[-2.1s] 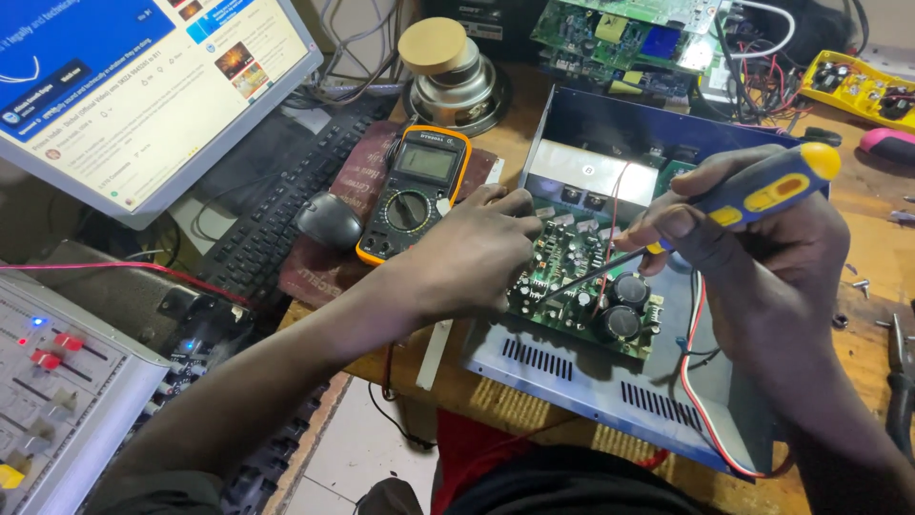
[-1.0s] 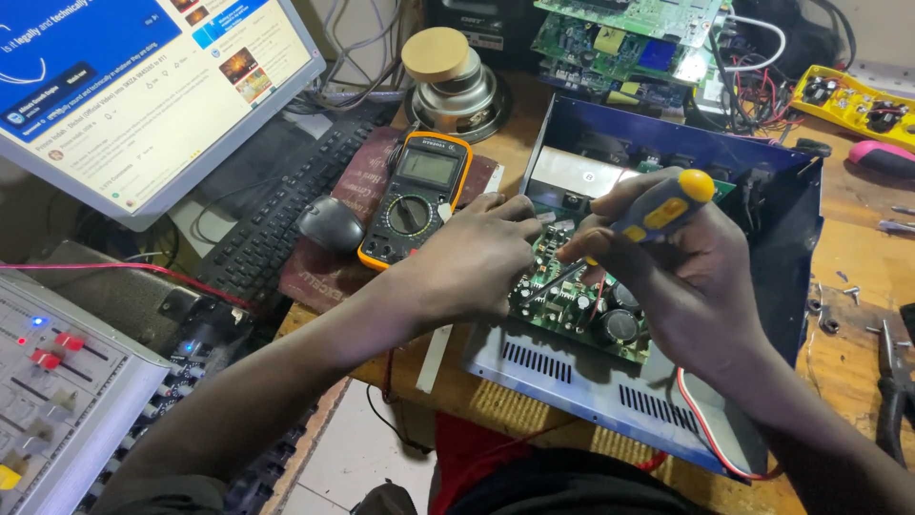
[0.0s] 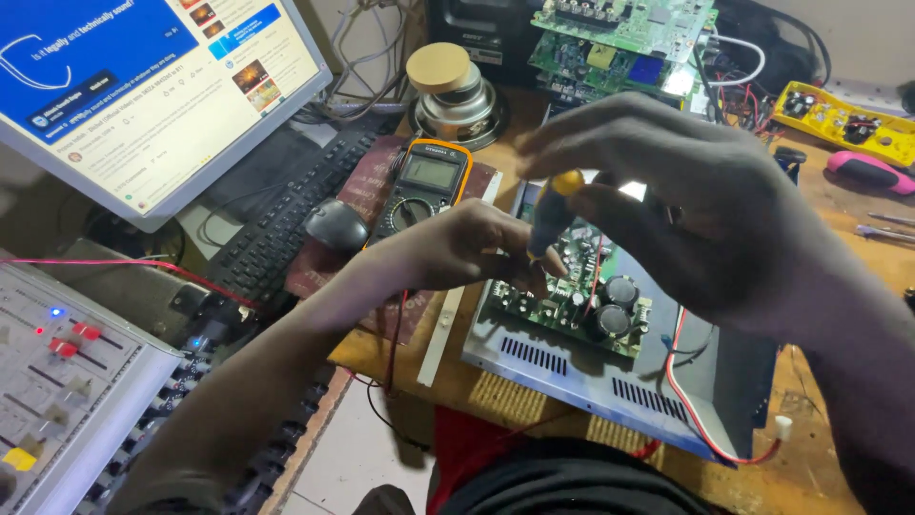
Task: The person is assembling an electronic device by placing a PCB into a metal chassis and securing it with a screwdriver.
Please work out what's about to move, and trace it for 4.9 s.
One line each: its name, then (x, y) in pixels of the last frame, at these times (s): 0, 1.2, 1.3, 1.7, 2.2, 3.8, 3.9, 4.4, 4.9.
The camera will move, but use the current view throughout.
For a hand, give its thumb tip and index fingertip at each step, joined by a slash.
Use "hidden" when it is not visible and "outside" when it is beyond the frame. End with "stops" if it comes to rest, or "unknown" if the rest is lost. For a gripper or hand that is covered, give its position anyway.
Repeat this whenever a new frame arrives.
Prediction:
blue and yellow screwdriver: (548, 229) (534, 222) (526, 215) (548, 211) (530, 218) outside outside outside outside
left hand: (531, 286)/(561, 273) (533, 286)/(537, 272) (522, 277)/(547, 257) (539, 288)/(530, 260) (550, 302)/(560, 238) (825, 305)/(842, 316) (832, 315)/(848, 315) (860, 303)/(874, 307) (876, 304)/(881, 303)
right hand: (565, 190)/(528, 179) (519, 190)/(582, 182) (522, 208)/(562, 158) (507, 236)/(502, 186) (506, 263)/(493, 168) outside outside outside outside

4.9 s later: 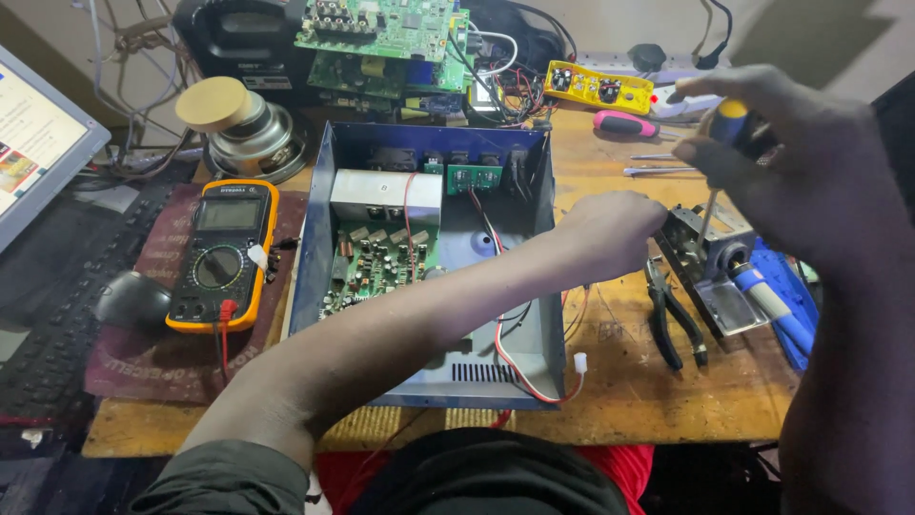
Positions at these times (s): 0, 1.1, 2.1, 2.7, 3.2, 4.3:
blue and yellow screwdriver: (719, 157) (737, 130) (779, 114) (718, 71) (719, 66) (688, 63)
small metal screw: hidden hidden hidden (505, 172) (497, 171) (477, 174)
left hand: (628, 240)/(632, 237) (633, 232)/(636, 239) (635, 199)/(657, 194) (496, 177)/(510, 165) (489, 180)/(499, 166) (480, 188)/(483, 167)
right hand: (678, 148)/(683, 90) (699, 96)/(727, 31) (812, 53)/(818, 49) outside/(790, 2) outside outside

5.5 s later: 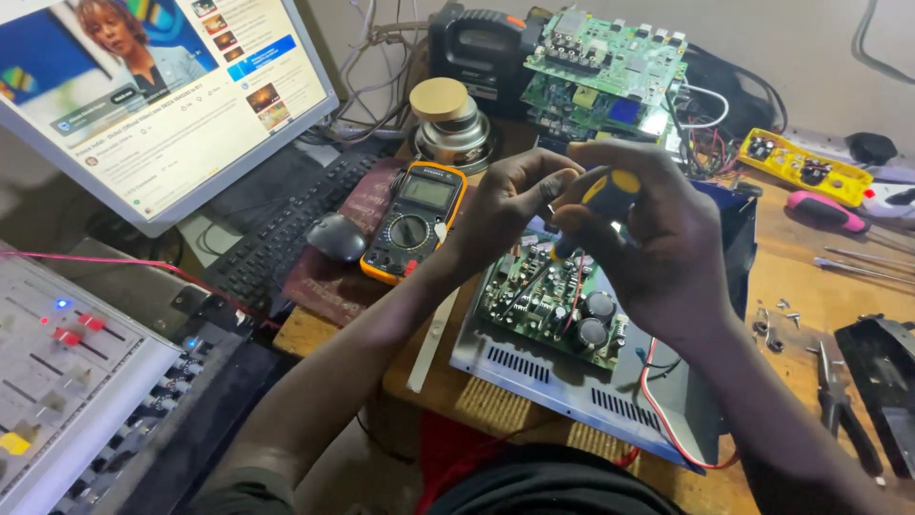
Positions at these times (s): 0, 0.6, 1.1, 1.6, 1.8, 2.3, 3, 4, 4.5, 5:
blue and yellow screwdriver: (575, 233) (563, 227) (553, 214) (532, 209) (516, 234) (510, 218) (521, 219) (512, 247) (513, 222) (499, 231)
left hand: (569, 174)/(579, 182) (569, 176)/(588, 164) (521, 255)/(547, 231) (520, 255)/(528, 247) (502, 235)/(533, 259) (514, 269)/(515, 250) (513, 259)/(521, 256) (505, 253)/(534, 256) (510, 267)/(500, 253) (504, 268)/(529, 243)
right hand: (563, 225)/(579, 162) (537, 221)/(554, 167) (512, 228)/(543, 197) (502, 229)/(511, 180) (532, 212)/(484, 195) (472, 223)/(485, 193) (487, 228)/(493, 200) (513, 220)/(487, 202) (476, 230)/(512, 205) (488, 255)/(479, 214)

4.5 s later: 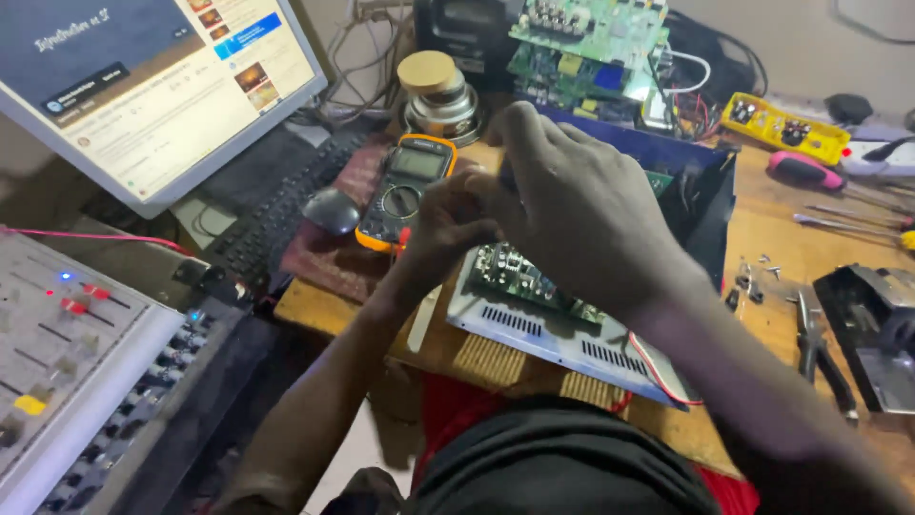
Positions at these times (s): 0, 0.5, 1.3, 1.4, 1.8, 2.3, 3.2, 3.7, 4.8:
blue and yellow screwdriver: (506, 183) (493, 191) (488, 210) (491, 207) (504, 194) (520, 179) (524, 199) (507, 198) (530, 191)
left hand: (504, 228)/(495, 218) (499, 226)/(522, 206) (502, 233)/(522, 236) (512, 244)/(513, 237) (515, 230)/(526, 239) (521, 224)/(534, 228) (541, 221)/(541, 207) (531, 237)/(520, 230) (529, 229)/(535, 217)
right hand: (471, 188)/(504, 163) (483, 212)/(473, 172) (501, 221)/(499, 196) (491, 218)/(483, 190) (507, 184)/(527, 172) (509, 197)/(503, 157) (506, 168)/(489, 155) (514, 193)/(471, 169) (558, 190)/(501, 132)

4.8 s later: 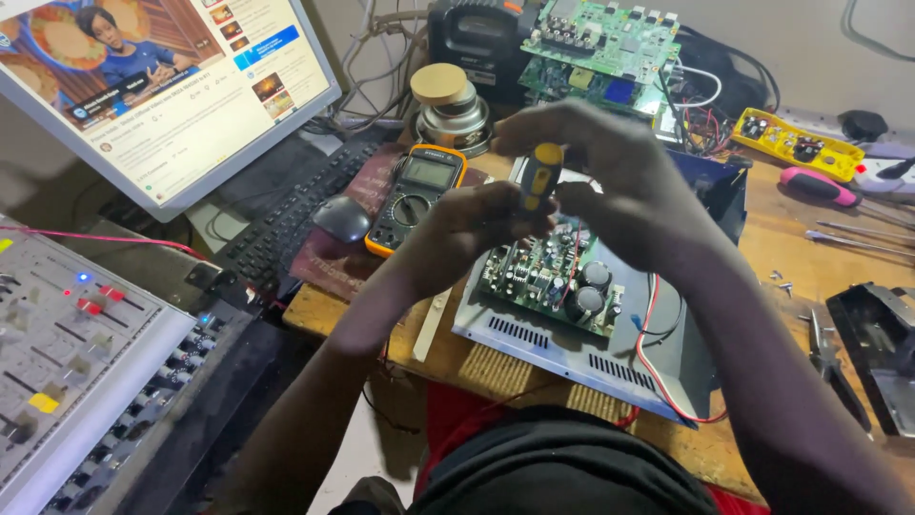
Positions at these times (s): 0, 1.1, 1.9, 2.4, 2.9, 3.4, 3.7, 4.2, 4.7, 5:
blue and yellow screwdriver: (533, 193) outside outside outside outside outside outside outside outside outside
left hand: (532, 230)/(538, 219) (776, 281)/(779, 276) (813, 303)/(796, 290) (802, 297)/(792, 289) (808, 293)/(799, 289) (783, 278)/(795, 293) (784, 277)/(792, 288) (806, 276)/(804, 282) (825, 279)/(811, 282) (808, 275)/(800, 283)
right hand: (561, 191)/(505, 133) outside outside outside outside outside outside outside outside outside

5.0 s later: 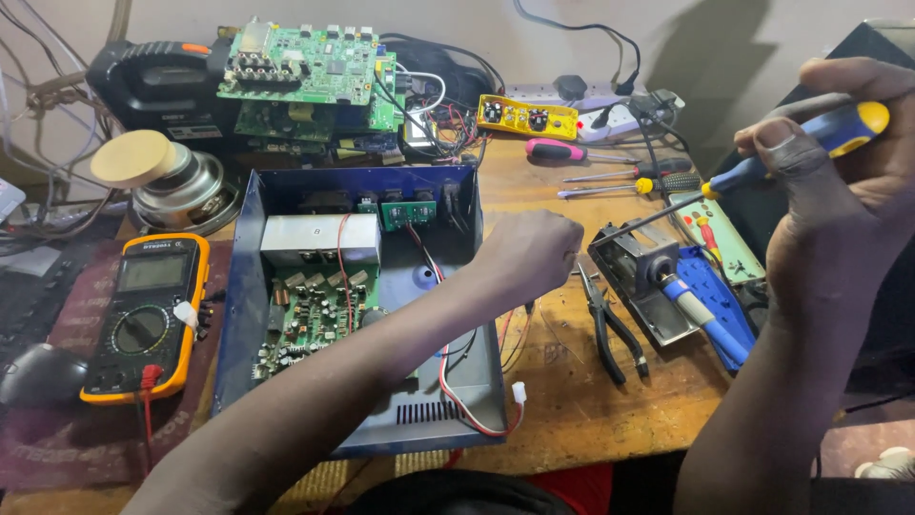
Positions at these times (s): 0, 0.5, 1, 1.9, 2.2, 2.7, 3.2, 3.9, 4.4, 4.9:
blue and yellow screwdriver: (729, 179) (665, 209) (649, 218) (692, 211) (719, 213) (710, 217) (714, 211) (729, 204) (739, 198) (756, 191)
small metal screw: hidden hidden hidden hidden hidden hidden (584, 260) (581, 247) (587, 240) (586, 229)
left hand: (552, 250)/(549, 260) (565, 248)/(544, 259) (569, 246)/(547, 256) (537, 253)/(565, 253) (554, 246)/(572, 256) (545, 245)/(570, 258) (584, 243)/(587, 257) (562, 250)/(576, 244) (573, 238)/(574, 246) (581, 233)/(584, 227)
right hand: (766, 127)/(815, 78) (649, 194)/(648, 161) (625, 216)/(630, 198) (708, 179)/(743, 152) (742, 178)/(785, 143) (730, 177)/(765, 144) (742, 171)/(786, 131) (770, 156)/(824, 123) (792, 147)/(840, 113) (823, 137)/(867, 100)

